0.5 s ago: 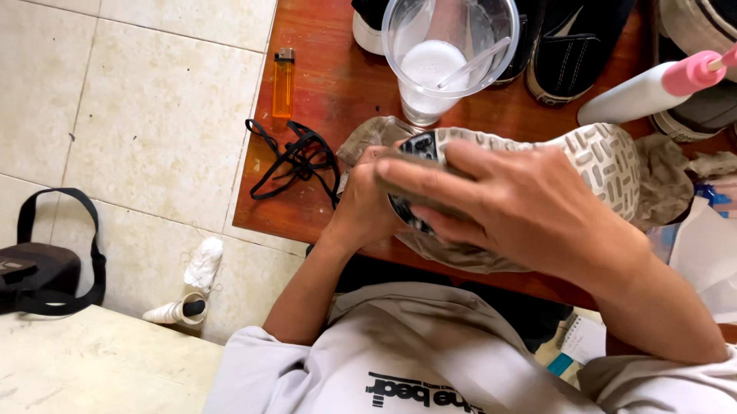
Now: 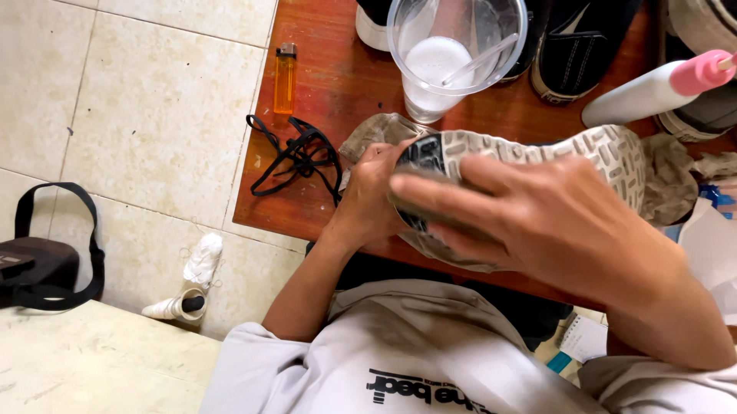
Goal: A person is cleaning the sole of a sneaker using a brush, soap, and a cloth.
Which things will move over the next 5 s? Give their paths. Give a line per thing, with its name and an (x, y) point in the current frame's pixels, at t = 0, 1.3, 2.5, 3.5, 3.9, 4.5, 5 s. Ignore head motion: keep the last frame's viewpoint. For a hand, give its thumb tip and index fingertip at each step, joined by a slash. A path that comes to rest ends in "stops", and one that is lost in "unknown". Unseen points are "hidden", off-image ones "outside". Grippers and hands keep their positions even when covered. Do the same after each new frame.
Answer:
wooden scrub brush: (449, 207) (439, 183) (467, 245) (478, 249) (468, 223) (478, 242) (466, 243)
left hand: (427, 211)/(420, 140) (442, 213)/(422, 165) (429, 196)/(429, 150) (429, 206)/(427, 153) (437, 213)/(424, 147) (431, 209)/(427, 152) (429, 202)/(426, 150)
right hand: (442, 224)/(402, 183) (424, 197)/(396, 154) (463, 268)/(417, 227) (472, 274)/(426, 226) (456, 242)/(423, 192) (466, 268)/(425, 213) (452, 260)/(415, 217)

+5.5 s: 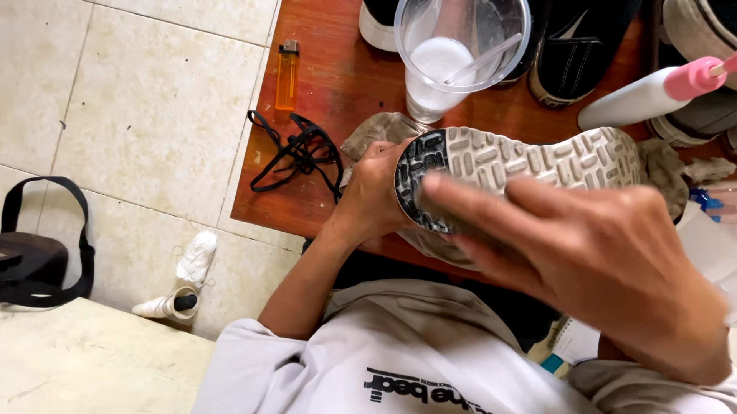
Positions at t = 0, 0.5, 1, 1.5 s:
wooden scrub brush: (477, 219) (474, 210) (471, 198) (463, 190)
right hand: (461, 236)/(433, 185) (456, 229)/(430, 173) (456, 206)/(433, 151) (443, 206)/(425, 150)

